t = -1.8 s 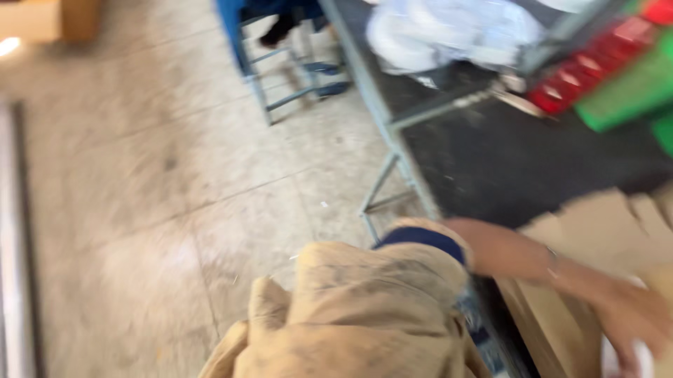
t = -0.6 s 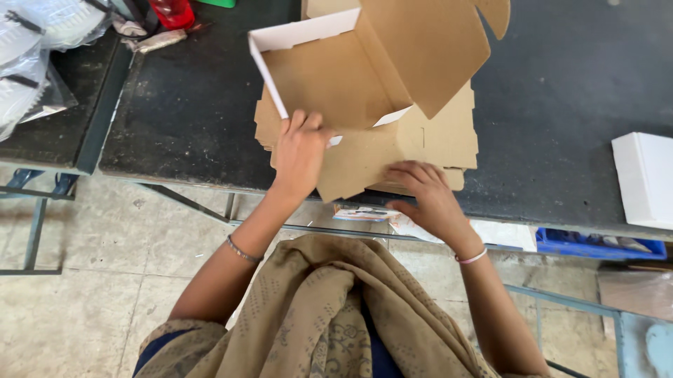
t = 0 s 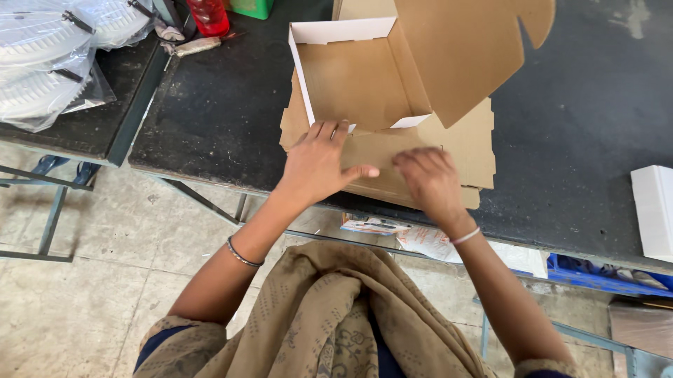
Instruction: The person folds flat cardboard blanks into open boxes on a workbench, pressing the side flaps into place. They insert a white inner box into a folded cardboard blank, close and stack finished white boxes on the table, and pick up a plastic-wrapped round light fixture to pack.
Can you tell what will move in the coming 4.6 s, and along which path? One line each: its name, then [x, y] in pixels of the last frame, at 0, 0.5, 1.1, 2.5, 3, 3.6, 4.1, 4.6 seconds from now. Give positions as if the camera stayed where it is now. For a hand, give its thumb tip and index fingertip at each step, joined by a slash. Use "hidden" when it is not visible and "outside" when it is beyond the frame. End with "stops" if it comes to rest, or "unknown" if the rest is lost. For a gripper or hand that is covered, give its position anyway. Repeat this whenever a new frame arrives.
white and brown cardboard box: [373, 76] [375, 70] [379, 70] [368, 63] [373, 70] [377, 69] [407, 72] [406, 91]
left hand: [372, 173]/[341, 128] [353, 146]/[348, 133] [348, 110]/[346, 88] [351, 124]/[344, 99] [359, 127]/[350, 121] [364, 131]/[361, 128] [283, 83]/[258, 44] outside
right hand: [399, 168]/[398, 161] [414, 140]/[412, 114] [411, 110]/[399, 86] [351, 75]/[372, 94] [381, 109]/[392, 93] [389, 125]/[394, 116] [451, 116]/[437, 104] [381, 164]/[374, 153]

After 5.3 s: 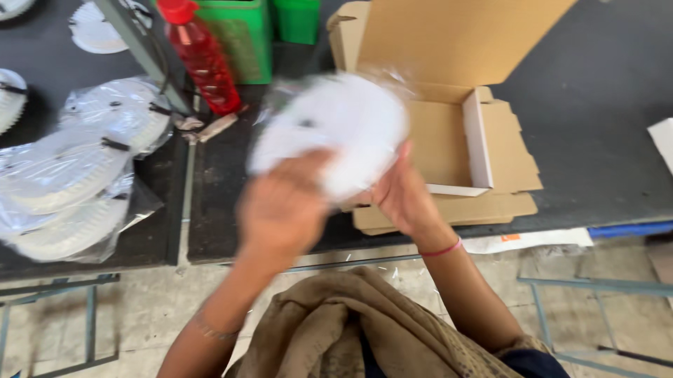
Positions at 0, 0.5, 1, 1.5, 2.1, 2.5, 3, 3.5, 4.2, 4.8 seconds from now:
white and brown cardboard box: [431, 121] [431, 121] [429, 106] [432, 109] [425, 141] [445, 137] [443, 89] [444, 81] [446, 81] [441, 93]
plastic-wrapped round light fixture: [331, 136] [441, 132] [412, 140] [412, 140] hidden hidden hidden hidden hidden hidden
left hand: [311, 187]/[304, 186] [453, 187]/[464, 162] [371, 11]/outside [386, 55]/[374, 16] [375, 197]/[373, 147] [385, 156]/[376, 107] [396, 56]/[388, 35] outside/[389, 9] outside/[395, 7] [396, 87]/[406, 59]
right hand: [412, 144]/[379, 125] [471, 129]/[482, 105] [507, 47]/[540, 22] [491, 81]/[504, 47] [467, 199]/[468, 144] [505, 161]/[509, 116] [542, 74]/[547, 50] [558, 31]/[554, 29] [554, 50]/[557, 33] [518, 106]/[546, 72]

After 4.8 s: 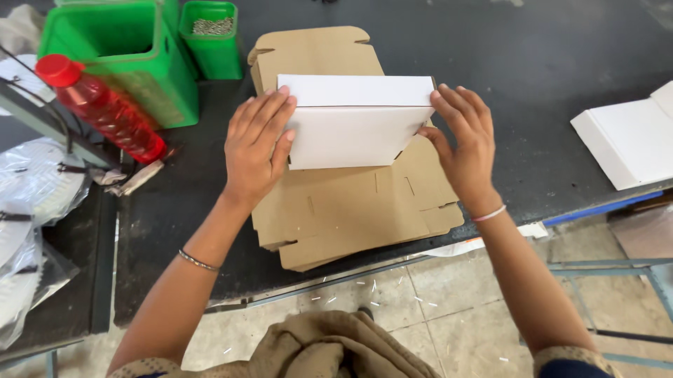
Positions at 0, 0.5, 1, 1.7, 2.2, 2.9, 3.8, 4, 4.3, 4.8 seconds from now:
white and brown cardboard box: [355, 119] [351, 116] [360, 123] outside outside [619, 144] stops
left hand: [291, 126]/[292, 99] [309, 102]/[293, 91] [333, 128]/[316, 69] [515, 258]/[538, 229] [381, 255]/[370, 228] [366, 247]/[360, 227] [349, 258]/[341, 242] [293, 257]/[269, 243] [270, 234]/[242, 221] [276, 239]/[251, 221]
right hand: [421, 126]/[436, 93] [415, 118]/[439, 123] [405, 247]/[396, 235] [655, 190]/[648, 185] outside/[661, 154] [669, 162]/outside unknown

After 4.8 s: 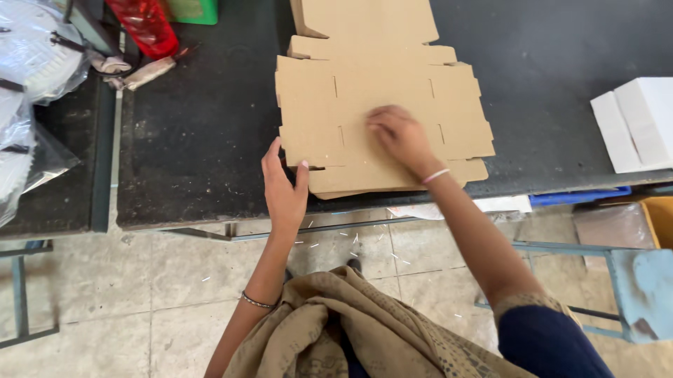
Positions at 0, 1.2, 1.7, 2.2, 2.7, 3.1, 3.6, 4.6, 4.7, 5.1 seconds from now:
white and brown cardboard box: [379, 100] [385, 92] [386, 99] [381, 90] [372, 88] [368, 88] [370, 91] [384, 115] [385, 114] [389, 107]
left hand: [303, 163]/[278, 140] [293, 158]/[268, 144] [316, 180]/[299, 157] [386, 184]/[374, 150] [325, 56]/[327, 66] [335, 77]/[331, 46] [350, 40]/[344, 51] [377, 217]/[371, 190] [371, 206]/[371, 180] [354, 175]/[355, 146]
right hand: [376, 123]/[374, 120] [503, 127]/[502, 115] [478, 152]/[477, 135] [395, 162]/[406, 137] [449, 69]/[431, 76] [414, 84]/[426, 54] [408, 51]/[404, 60] [403, 221]/[410, 199] [407, 219]/[414, 195] [398, 192]/[393, 176]

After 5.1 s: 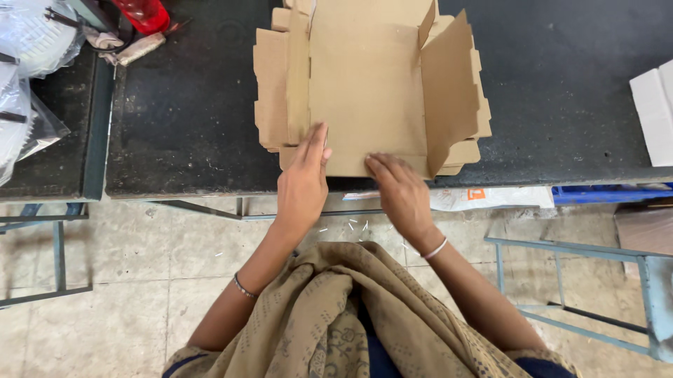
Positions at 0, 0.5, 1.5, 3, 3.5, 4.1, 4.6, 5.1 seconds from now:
white and brown cardboard box: [368, 84] [376, 65] [380, 73] [405, 56] [400, 52] [362, 113] [386, 87] [410, 72]
left hand: [323, 155]/[324, 124] [271, 16]/[282, 20] [314, 31]/[317, 34] [367, 127]/[356, 103] [367, 119]/[362, 110] [414, 202]/[383, 180] [361, 180]/[365, 180] [379, 136]/[356, 136]
right hand: [377, 176]/[371, 159] [396, 145]/[389, 142] [378, 153]/[358, 133] [403, 146]/[404, 132] [392, 150]/[394, 132] [464, 115]/[443, 100] [471, 150]/[458, 144] [449, 152]/[432, 128]

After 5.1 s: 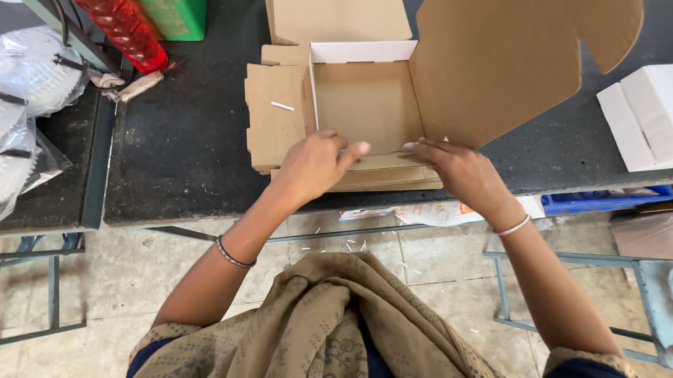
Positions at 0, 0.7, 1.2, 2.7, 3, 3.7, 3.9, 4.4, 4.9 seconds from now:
white and brown cardboard box: [389, 97] [390, 89] [389, 90] [362, 93] [369, 89] [365, 83] [365, 83] [364, 77] [365, 85]
plastic-wrapped round light fixture: [10, 118] [10, 118] [10, 118] outside outside [358, 100] [357, 110] stops
left hand: [363, 155]/[342, 156] [357, 136]/[348, 116] [368, 150]/[364, 141] [24, 107]/outside [34, 120]/[22, 88] [340, 109]/[361, 101] [321, 132]/[354, 121] outside [306, 52]/[302, 18]
right hand: [430, 167]/[412, 146] [431, 126]/[410, 106] [409, 148]/[397, 126] unknown

